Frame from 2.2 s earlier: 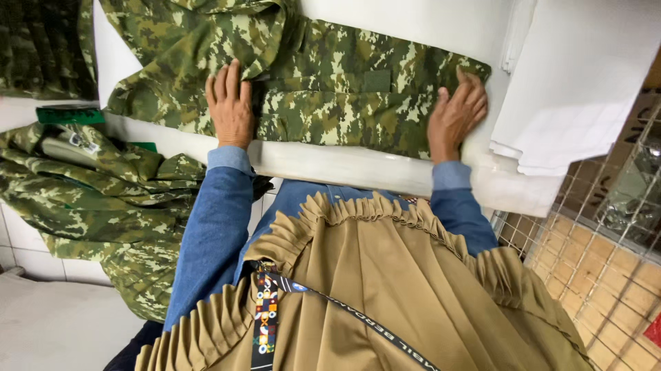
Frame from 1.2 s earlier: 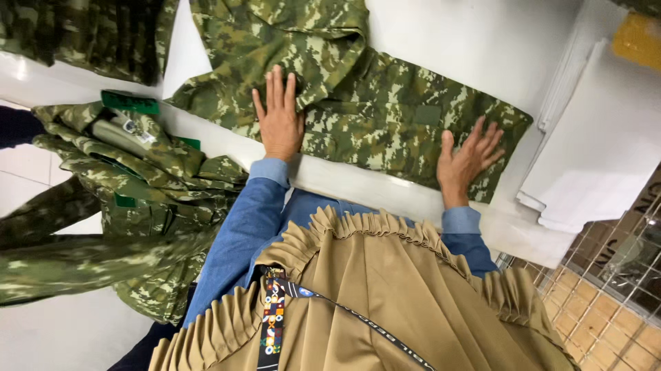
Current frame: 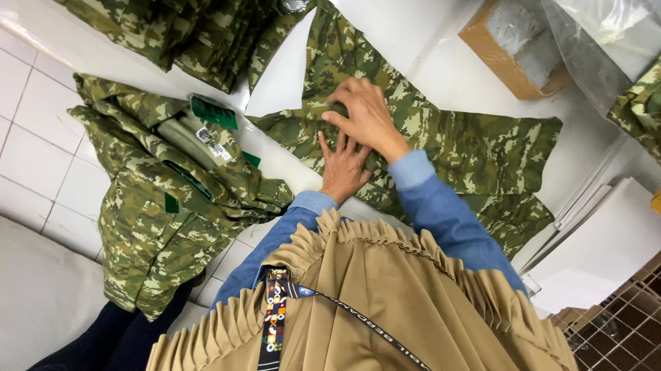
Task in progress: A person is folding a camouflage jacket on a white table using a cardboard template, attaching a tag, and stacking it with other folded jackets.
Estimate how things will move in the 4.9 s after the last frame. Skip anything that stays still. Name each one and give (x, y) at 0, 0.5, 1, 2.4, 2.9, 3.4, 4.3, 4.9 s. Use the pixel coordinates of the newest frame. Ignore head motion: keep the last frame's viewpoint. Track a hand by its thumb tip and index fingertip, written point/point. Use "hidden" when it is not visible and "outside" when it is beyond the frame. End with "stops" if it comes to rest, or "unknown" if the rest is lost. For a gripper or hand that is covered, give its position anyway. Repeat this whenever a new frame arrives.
camouflage jacket: (398, 149) (387, 139) (392, 134) (402, 161) (402, 163) (403, 164) (398, 163) (388, 150)
left hand: (367, 172)/(378, 139) (331, 119)/(322, 102) (311, 88)/(299, 91) (302, 94)/(293, 94) (304, 96)/(295, 96) (303, 96)/(293, 97) (302, 94)/(293, 95) (304, 91)/(297, 91)
right hand: (326, 115)/(336, 104) (304, 91)/(318, 92) (316, 89)/(321, 89) (526, 58)/(524, 74) (505, 77)/(536, 43) (560, 56)/(564, 64) (571, 91)/(602, 88) (437, 86)/(444, 80)

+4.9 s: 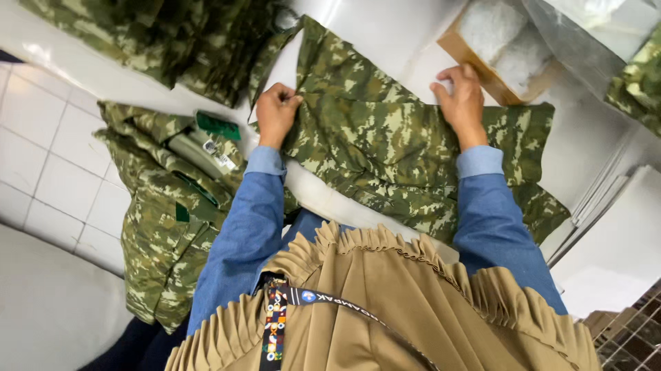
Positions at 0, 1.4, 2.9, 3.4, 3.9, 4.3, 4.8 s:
camouflage jacket: (387, 149) (372, 140) (364, 134) (409, 157) (419, 156) (428, 159) (425, 166)
clear plastic clip: hidden (288, 87) (311, 87) stops
left hand: (302, 98)/(296, 98) (294, 99)/(288, 85) (250, 110)/(249, 94) (365, 158)/(345, 124) (385, 156)/(360, 112) (365, 163)/(374, 168) (399, 198)/(389, 178)
right hand: (430, 84)/(436, 78) (293, 91)/(290, 87) (312, 24)/outside (517, 138)/(541, 133) (575, 144)/(574, 154) (584, 148)/(573, 160) (549, 272)/(552, 259)

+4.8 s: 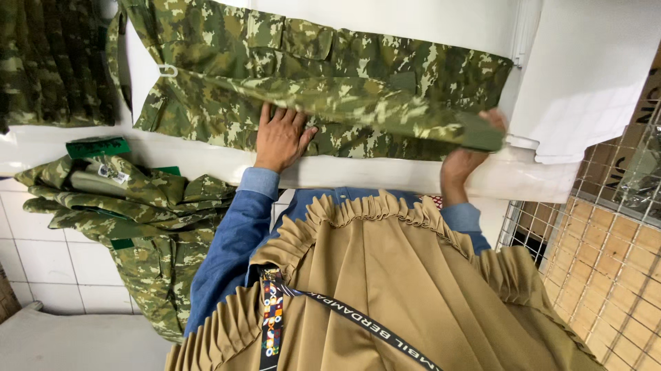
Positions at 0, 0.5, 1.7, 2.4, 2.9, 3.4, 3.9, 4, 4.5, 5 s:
camouflage jacket: (315, 88) (319, 97) (308, 92) (306, 103) (313, 92) (306, 88) (298, 91) (302, 88) (313, 86) (322, 92)
left hand: (319, 134)/(303, 119) (308, 144)/(294, 155) (389, 179)/(391, 135) (277, 135)/(279, 133) (276, 126)/(276, 116) (272, 118)/(272, 112) (265, 101)/(280, 71) (268, 102)/(284, 75) (297, 107)/(289, 76) (312, 111)/(290, 70)
right hand: (481, 131)/(485, 115) (416, 151)/(442, 149) (422, 119)/(467, 77) (343, 132)/(337, 129) (294, 139)/(302, 126) (293, 119)/(305, 116) (295, 117)/(300, 120) (292, 122)/(297, 124) (315, 127)/(314, 95) (430, 118)/(465, 99)

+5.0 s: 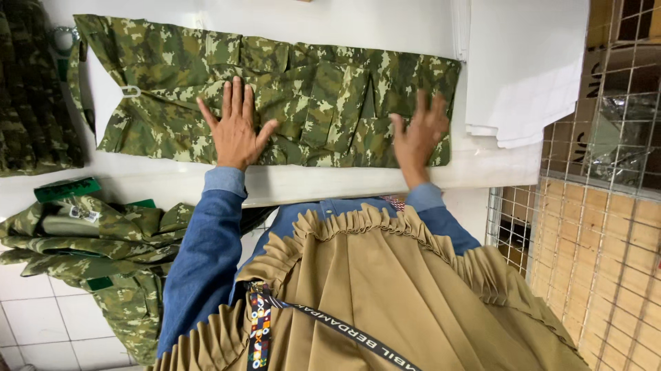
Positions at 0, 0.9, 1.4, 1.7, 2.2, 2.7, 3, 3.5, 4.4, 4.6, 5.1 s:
camouflage jacket: (284, 103) (283, 108) (270, 112) (197, 101) (186, 89) (172, 104) (189, 110) (236, 113) (228, 111) (229, 108) (239, 106)
left hand: (277, 122)/(251, 87) (311, 138)/(295, 91) (296, 118)/(287, 85) (230, 121)/(245, 107) (226, 131)/(239, 111) (175, 171)/(205, 156) (201, 168)/(218, 168) (189, 169)/(178, 164) (197, 120)/(197, 137) (191, 111)/(196, 133) (193, 117)/(196, 121)
right hand: (393, 115)/(422, 93) (434, 116)/(459, 119) (373, 71)/(375, 63) unknown

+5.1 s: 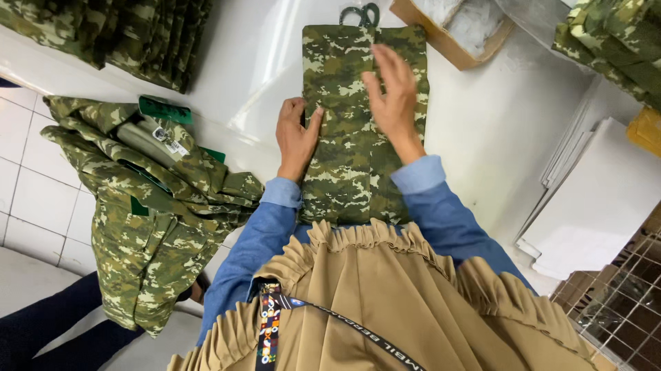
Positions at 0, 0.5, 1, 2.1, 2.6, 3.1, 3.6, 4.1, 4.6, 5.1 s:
camouflage jacket: (359, 126) (358, 124) (365, 127) (371, 141) (373, 169) (371, 163) (367, 161) (374, 153) (371, 161) (371, 158)
left hand: (323, 116)/(314, 116) (322, 92)/(303, 112) (328, 94)/(308, 113) (356, 133)/(352, 109) (355, 129)/(339, 136) (374, 135)/(348, 129) (367, 117)/(339, 123) (336, 95)/(325, 110) (310, 88)/(315, 100) (324, 99)/(325, 87)
right hand: (371, 83)/(375, 58) (414, 49)/(421, 72) (410, 99)/(429, 86) (356, 104)/(360, 58) (359, 141)/(375, 139) (367, 116)/(386, 129) (376, 133)/(378, 134) (373, 80)/(370, 116) (347, 113)/(348, 111) (342, 106)/(347, 108)

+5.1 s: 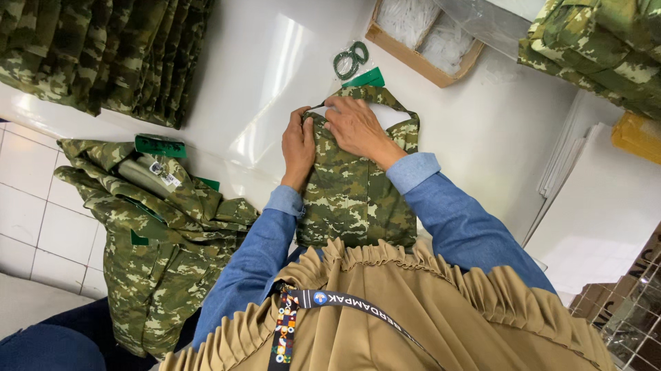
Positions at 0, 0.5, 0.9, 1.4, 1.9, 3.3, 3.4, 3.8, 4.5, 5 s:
left hand: (308, 123)/(309, 111) (324, 139)/(318, 130) (322, 129)/(314, 138) (322, 125)/(318, 134) (315, 131)/(311, 136) (316, 127)/(312, 132) (315, 127)/(313, 131) (315, 126)/(315, 128) (311, 121)/(309, 127) (396, 133)/(394, 120)
right hand: (326, 128)/(332, 129) (324, 134)/(334, 135) (316, 130)/(323, 127) (368, 156)/(362, 127) (395, 30)/(407, 7) (318, 116)/(314, 124) (313, 116)/(313, 124) (308, 114)/(307, 120) (333, 132)/(333, 117) (402, 127)/(404, 118)

